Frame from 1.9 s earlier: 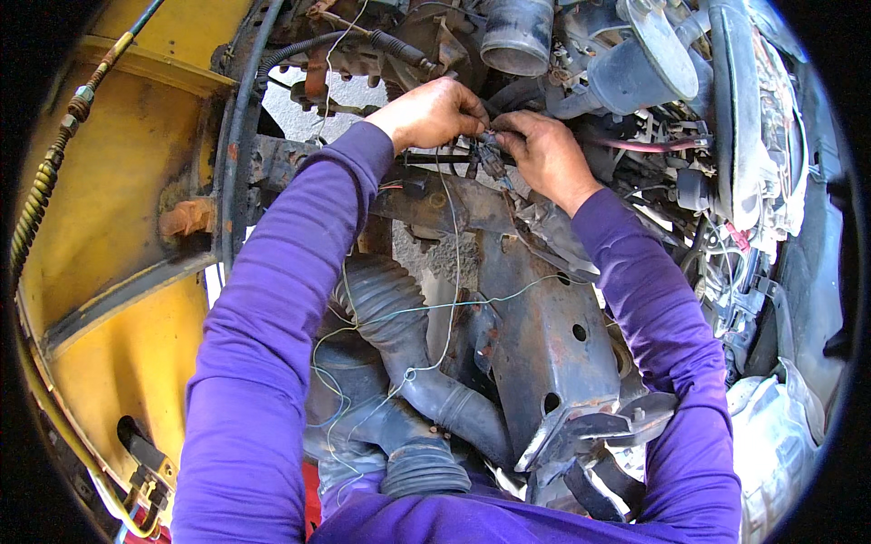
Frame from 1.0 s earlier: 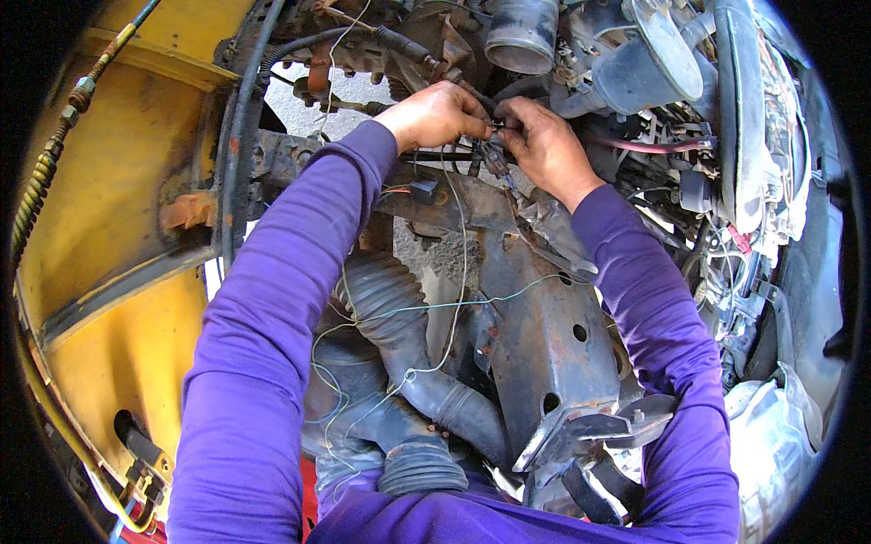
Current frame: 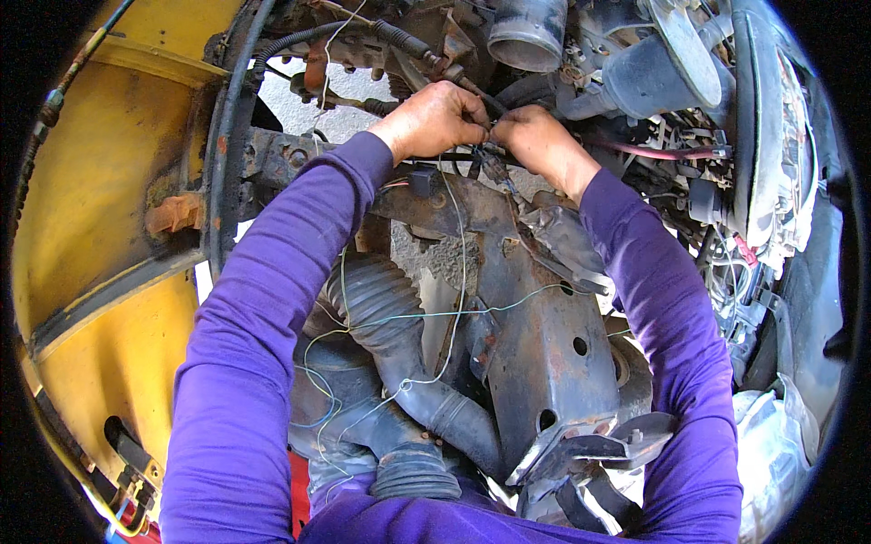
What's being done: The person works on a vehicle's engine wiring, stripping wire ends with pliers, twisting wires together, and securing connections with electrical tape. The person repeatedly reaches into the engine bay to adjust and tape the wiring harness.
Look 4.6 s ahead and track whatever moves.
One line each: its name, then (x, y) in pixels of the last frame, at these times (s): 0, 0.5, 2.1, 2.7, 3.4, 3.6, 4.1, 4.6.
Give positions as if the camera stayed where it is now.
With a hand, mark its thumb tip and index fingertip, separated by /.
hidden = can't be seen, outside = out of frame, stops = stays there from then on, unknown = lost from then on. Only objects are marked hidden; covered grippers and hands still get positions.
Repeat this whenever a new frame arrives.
left hand: (482, 138)/(478, 131) (437, 112)/(429, 105) (465, 143)/(463, 133) (471, 146)/(467, 133) (473, 143)/(467, 132) (470, 145)/(463, 132) stops
right hand: (494, 130)/(495, 137) (519, 147)/(519, 141) (521, 152)/(516, 144) (496, 149)/(495, 139) (488, 147)/(487, 136) (487, 146)/(488, 137) (487, 149)/(485, 140) (486, 149)/(485, 146)

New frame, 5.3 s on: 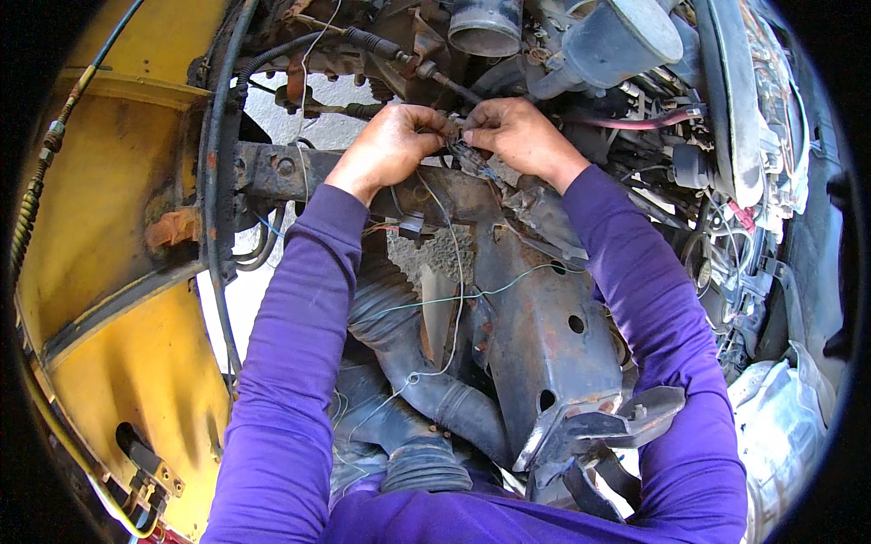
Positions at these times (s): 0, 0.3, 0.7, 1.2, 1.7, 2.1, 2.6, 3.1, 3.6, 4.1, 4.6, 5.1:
right hand: (466, 139)/(468, 132) (469, 137)/(473, 132) (468, 138)/(466, 119) (488, 143)/(484, 132) (461, 136)/(459, 127) (458, 136)/(455, 128) (462, 134)/(461, 124) (469, 133)/(468, 120) (465, 136)/(464, 124) (457, 141)/(460, 134) (457, 138)/(456, 132) (493, 135)/(494, 127)

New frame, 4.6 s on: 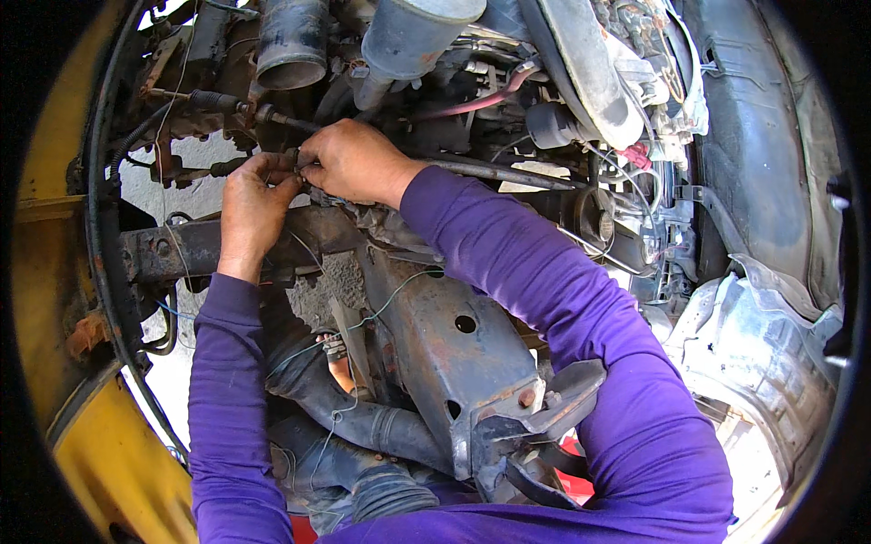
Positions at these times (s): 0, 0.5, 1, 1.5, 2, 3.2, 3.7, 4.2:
right hand: (308, 173)/(308, 167) (346, 157)/(348, 149) (349, 173)/(347, 164) (330, 169)/(331, 166) (324, 172)/(324, 163) (305, 174)/(315, 163) (306, 175)/(313, 165) (322, 165)/(320, 155)

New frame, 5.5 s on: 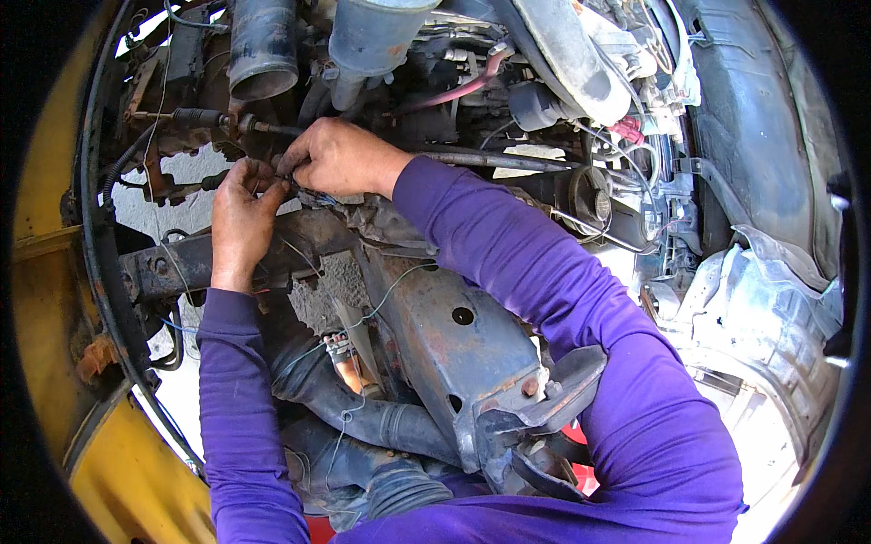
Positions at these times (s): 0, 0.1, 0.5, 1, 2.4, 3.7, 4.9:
left hand: (282, 185)/(270, 178) (280, 184)/(269, 177) (276, 187)/(266, 179) (264, 182)/(258, 174) (269, 188)/(267, 171) (265, 186)/(246, 160) (261, 193)/(257, 181)
right hand: (303, 178)/(285, 172) (301, 178)/(283, 172) (295, 183)/(281, 176) (280, 181)/(266, 177) (297, 164)/(291, 163) (308, 161)/(303, 151) (271, 183)/(274, 172)

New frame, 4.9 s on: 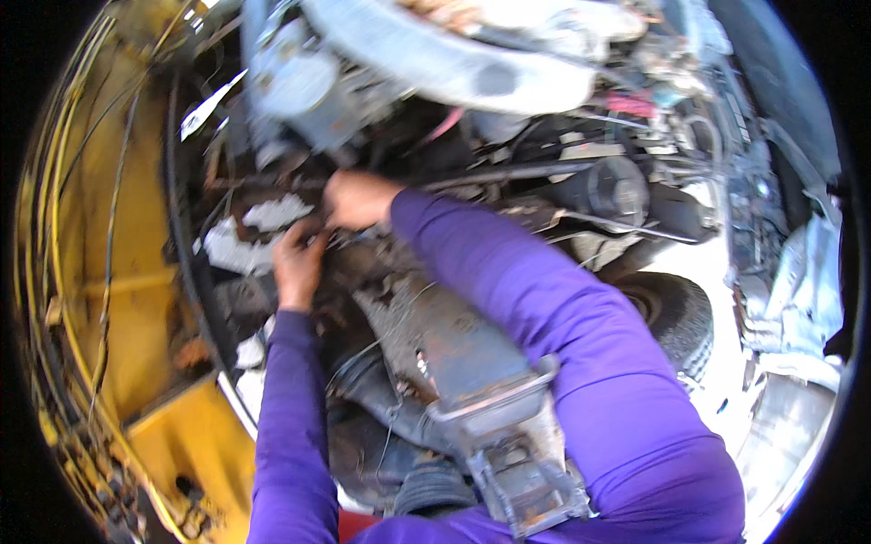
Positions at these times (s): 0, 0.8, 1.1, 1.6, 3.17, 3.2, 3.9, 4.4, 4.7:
left hand: (332, 229)/(328, 220) (326, 231)/(321, 218) (337, 228)/(329, 211) (338, 226)/(334, 217) (336, 235)/(322, 222) (336, 236)/(323, 223) (339, 236)/(326, 224) (339, 237)/(322, 219) (280, 247)/(269, 225)
right hand: (338, 220)/(342, 211) (337, 215)/(337, 209) (356, 207)/(358, 203) (358, 208)/(359, 204) (367, 210)/(372, 204) (368, 211)/(374, 204) (378, 207)/(384, 204) (388, 194)/(392, 189) (384, 198)/(390, 193)

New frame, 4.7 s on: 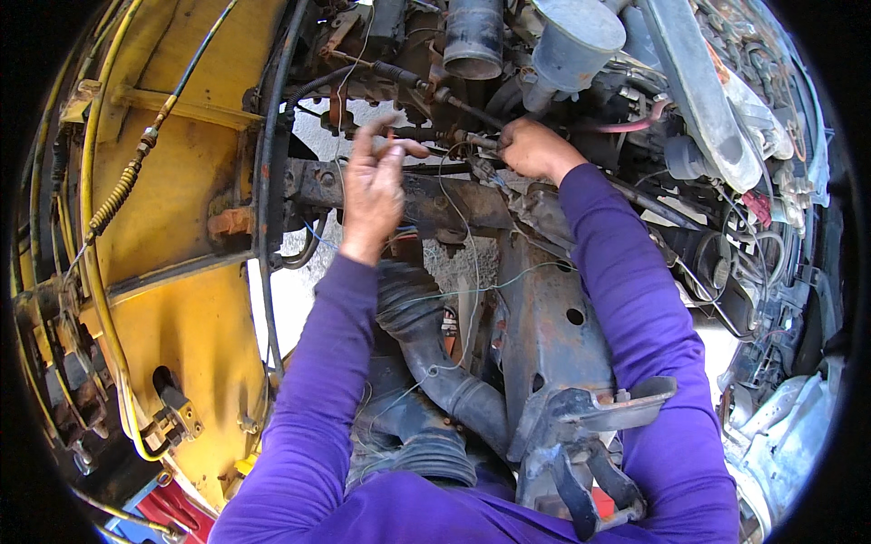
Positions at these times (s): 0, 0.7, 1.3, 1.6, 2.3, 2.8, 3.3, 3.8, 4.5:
small relay with attached colored wires: (404, 245) (298, 515) outside outside outside (314, 430) (354, 299) (433, 226) (445, 223)
left hand: (395, 147)/(394, 118) (249, 483)/(254, 471) outside outside/(226, 525) (230, 531)/(210, 467) (238, 347)/(244, 279) (330, 181)/(344, 164) (441, 143)/(452, 141) (460, 144)/(467, 143)
right hand: (505, 151)/(508, 149) (765, 362)/(771, 295) outside outside (697, 434)/(711, 391) (559, 217)/(545, 199) (523, 167)/(514, 153) (485, 147)/(476, 129) (489, 150)/(480, 132)

